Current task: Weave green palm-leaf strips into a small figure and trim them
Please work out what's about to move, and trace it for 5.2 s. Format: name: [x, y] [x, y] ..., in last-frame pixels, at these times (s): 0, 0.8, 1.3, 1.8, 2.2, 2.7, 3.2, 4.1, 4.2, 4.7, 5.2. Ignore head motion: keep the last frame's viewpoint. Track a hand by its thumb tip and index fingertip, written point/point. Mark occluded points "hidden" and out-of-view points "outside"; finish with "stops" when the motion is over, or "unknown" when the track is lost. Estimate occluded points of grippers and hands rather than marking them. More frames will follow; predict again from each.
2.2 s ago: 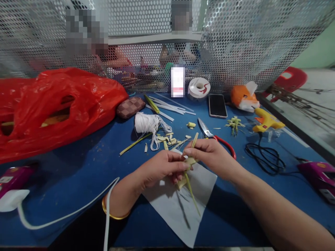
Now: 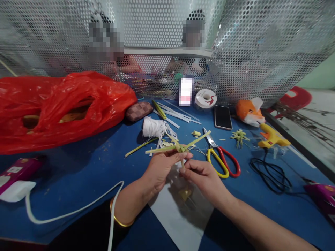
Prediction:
woven green palm-leaf strips: [182, 149] [184, 149] [186, 153] [184, 156] [185, 157] [184, 161] [191, 175] [193, 164] [191, 164] [194, 182] [196, 188]
left hand: [191, 154]/[189, 152] [191, 152]/[187, 147] [195, 160]/[193, 152] [192, 156]/[190, 160] [191, 159]/[189, 163] [191, 154]/[192, 163] [199, 170]/[199, 180] [198, 159]/[197, 166] [197, 159]/[195, 166] [202, 172]/[203, 187] [204, 185]/[205, 196]
right hand: [179, 170]/[187, 180] [179, 171]/[186, 186] [196, 148]/[196, 153] [195, 153]/[197, 159] [199, 152]/[201, 159] [213, 133]/[201, 144] [192, 155]/[195, 163] [200, 147]/[199, 154] [199, 148]/[199, 155] [188, 162]/[188, 165] [189, 159]/[195, 165]

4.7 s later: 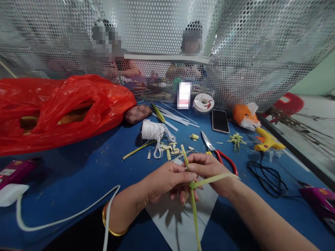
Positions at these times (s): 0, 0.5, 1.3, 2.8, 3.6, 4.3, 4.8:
woven green palm-leaf strips: [192, 185] [194, 191] [188, 168] [183, 155] [182, 154] [180, 157] [180, 154]
left hand: [200, 175]/[201, 191] [202, 188]/[203, 200] [191, 161]/[196, 170] [188, 159]/[187, 153] [190, 160]/[189, 162] [187, 158]/[186, 151] [186, 155]/[183, 149]
right hand: [187, 165]/[186, 167] [187, 162]/[193, 168] [195, 147]/[192, 149] [175, 169]/[179, 175] [179, 164]/[178, 172] [178, 173]/[184, 192] [177, 173]/[179, 192]

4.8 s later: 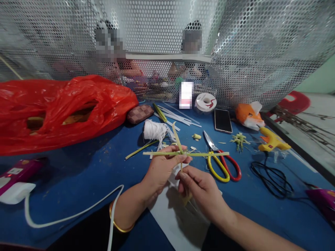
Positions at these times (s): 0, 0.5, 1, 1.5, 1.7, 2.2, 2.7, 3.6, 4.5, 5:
woven green palm-leaf strips: [182, 153] [183, 154] [193, 171] [197, 180] [194, 173] [197, 179] [192, 169] [202, 186] [186, 159] [187, 158]
left hand: [189, 155]/[186, 149] [186, 147]/[189, 153] [199, 165]/[201, 174] [208, 181]/[198, 189] [201, 165]/[201, 177] [206, 177]/[201, 184] [197, 164]/[196, 171] [210, 187]/[210, 196] [186, 154]/[186, 156] [195, 160]/[186, 159]
right hand: [180, 172]/[182, 191] [196, 157]/[194, 158] [194, 156]/[193, 163] [195, 160]/[197, 168] [197, 155]/[197, 161] [196, 158]/[198, 166] [201, 156]/[192, 153] [187, 167]/[195, 172] [187, 160]/[185, 161] [194, 161]/[189, 163]

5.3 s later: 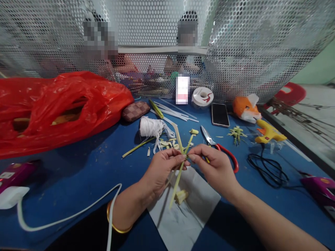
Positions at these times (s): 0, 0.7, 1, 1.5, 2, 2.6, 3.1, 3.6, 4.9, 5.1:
woven green palm-leaf strips: [185, 155] [185, 155] [182, 151] [183, 152] [182, 154] [186, 160] [186, 165] [189, 166] [178, 146] [178, 147]
left hand: [190, 156]/[184, 158] [186, 149]/[187, 159] [181, 150]/[178, 151] [188, 153]/[181, 149] [186, 155]/[180, 152] [187, 152]/[188, 161] [188, 166]/[189, 167] [190, 161]/[194, 166] [182, 146]/[181, 144] [184, 151]/[183, 145]
right hand: [190, 154]/[189, 160] [190, 154]/[188, 157] [189, 154]/[188, 148] [190, 165]/[180, 165] [186, 174]/[177, 173] [189, 149]/[190, 154] [189, 153]/[191, 160] [196, 142]/[191, 147] [190, 146]/[191, 155] [176, 165]/[173, 165]

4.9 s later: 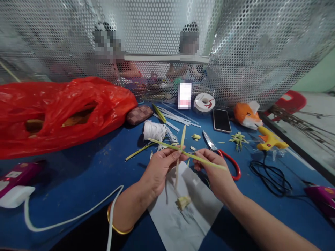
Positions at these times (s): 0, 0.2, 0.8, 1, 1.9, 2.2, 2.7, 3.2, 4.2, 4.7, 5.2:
woven green palm-leaf strips: [182, 150] [182, 151] [184, 155] [184, 155] [183, 154] [183, 157] [194, 174] [195, 183] [188, 158] [181, 155] [180, 154]
left hand: [185, 150]/[184, 148] [187, 155]/[186, 149] [190, 158]/[188, 153] [189, 159]/[187, 153] [188, 155]/[186, 152] [186, 154]/[186, 157] [199, 169]/[199, 177] [204, 180]/[201, 191] [188, 159]/[191, 156] [181, 147]/[184, 154] [179, 147]/[182, 154]
right hand: [193, 151]/[194, 159] [179, 169]/[177, 169] [183, 170]/[187, 183] [183, 170]/[190, 185] [195, 158]/[195, 173] [192, 172]/[188, 180] [201, 149]/[193, 152] [190, 163]/[193, 170] [186, 160]/[185, 163] [193, 162]/[189, 158] [196, 154]/[194, 156]

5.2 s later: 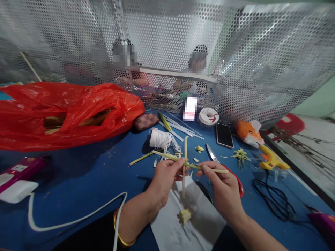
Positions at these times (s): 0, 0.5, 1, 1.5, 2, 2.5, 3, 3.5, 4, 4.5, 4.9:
woven green palm-leaf strips: [186, 164] [188, 171] [194, 187] [186, 175] [182, 170] [181, 167] [180, 167] [187, 174] [190, 176] [187, 175] [186, 174]
left hand: [186, 157]/[188, 164] [194, 165]/[196, 172] unknown
right hand: [203, 165]/[200, 167] [229, 157]/[224, 154] [194, 181]/[193, 189] [190, 190]/[183, 186] [191, 186]/[183, 184] [188, 181]/[184, 183] [184, 196]/[178, 194] [192, 184]/[188, 189] [197, 171]/[201, 181] [197, 178]/[188, 181] [193, 178]/[189, 180]

